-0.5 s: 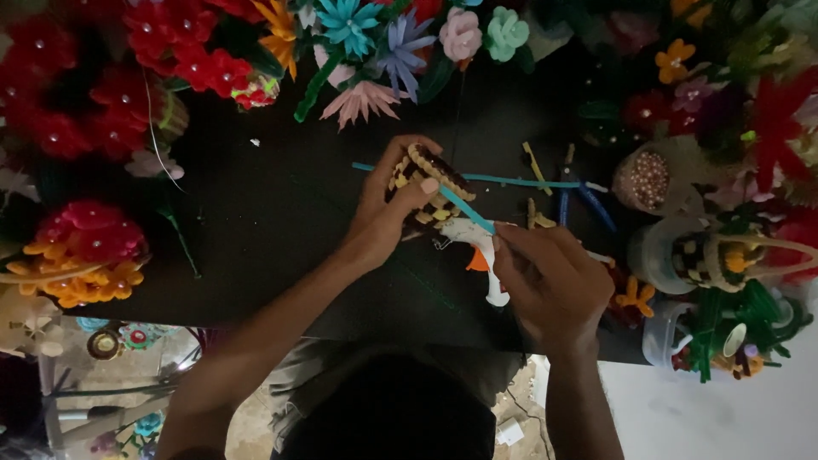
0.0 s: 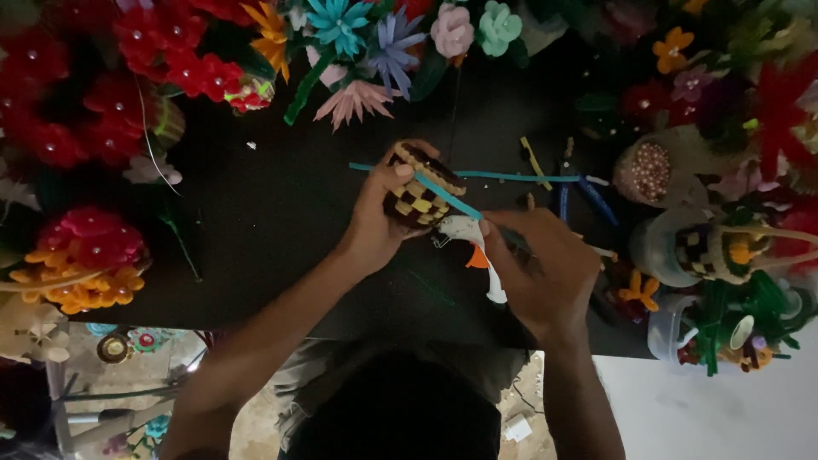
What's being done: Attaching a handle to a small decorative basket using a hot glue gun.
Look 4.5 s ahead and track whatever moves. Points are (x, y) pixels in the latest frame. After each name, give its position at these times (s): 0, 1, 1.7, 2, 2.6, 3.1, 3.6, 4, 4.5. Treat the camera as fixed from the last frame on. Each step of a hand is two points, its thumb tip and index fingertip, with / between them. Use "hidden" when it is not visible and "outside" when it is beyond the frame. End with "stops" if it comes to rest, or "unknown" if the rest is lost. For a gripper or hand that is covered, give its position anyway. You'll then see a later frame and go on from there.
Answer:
teal pipe cleaner: (452, 201) (432, 191) (430, 191) (432, 191) (431, 191) (431, 191) (430, 194) (428, 203) (429, 206)
left hand: (411, 165)/(436, 156) (392, 150)/(448, 162) (388, 151)/(449, 162) (393, 153)/(452, 166) (395, 153)/(440, 171) (397, 148)/(438, 172) (397, 143)/(440, 174) (387, 144)/(440, 179) (382, 144)/(444, 185)
right hand: (485, 225)/(484, 215) (458, 206)/(456, 200) (454, 203)/(455, 201) (456, 203)/(458, 206) (453, 205)/(460, 205) (453, 200)/(461, 212) (455, 204)/(463, 213) (459, 216)/(467, 218) (458, 215)/(466, 217)

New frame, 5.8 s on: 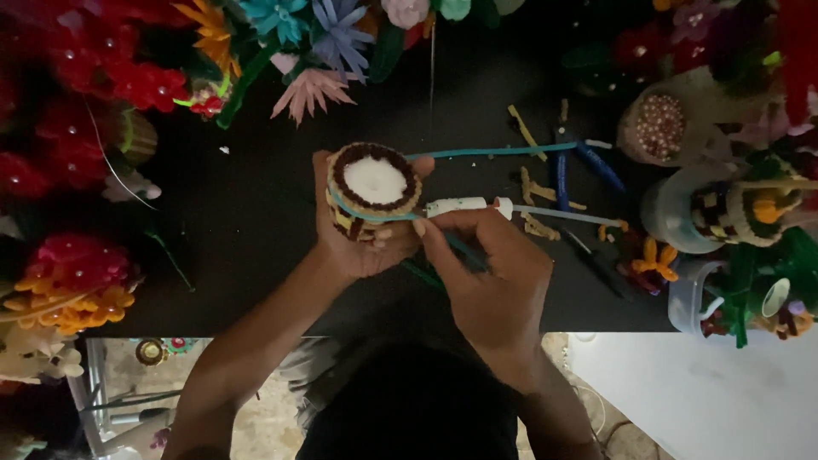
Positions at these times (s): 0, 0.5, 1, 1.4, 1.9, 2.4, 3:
small checkered woven basket: (373, 189) (375, 187) (382, 187) (392, 190) (388, 197) (402, 212) (433, 215)
teal pipe cleaner: (394, 217) (393, 211) (395, 206) (405, 211) (399, 200) (412, 202) (443, 204)
left hand: (349, 137)/(431, 184) (345, 139)/(429, 176) (343, 143)/(429, 173) (350, 160)/(429, 155) (362, 173)/(425, 164) (322, 139)/(361, 106) (334, 204)/(347, 193)
right hand: (423, 222)/(430, 221) (415, 215)/(430, 210) (419, 207)/(428, 207) (434, 209)/(446, 195) (386, 240)/(412, 195) (400, 245)/(425, 204) (428, 247)/(459, 207)

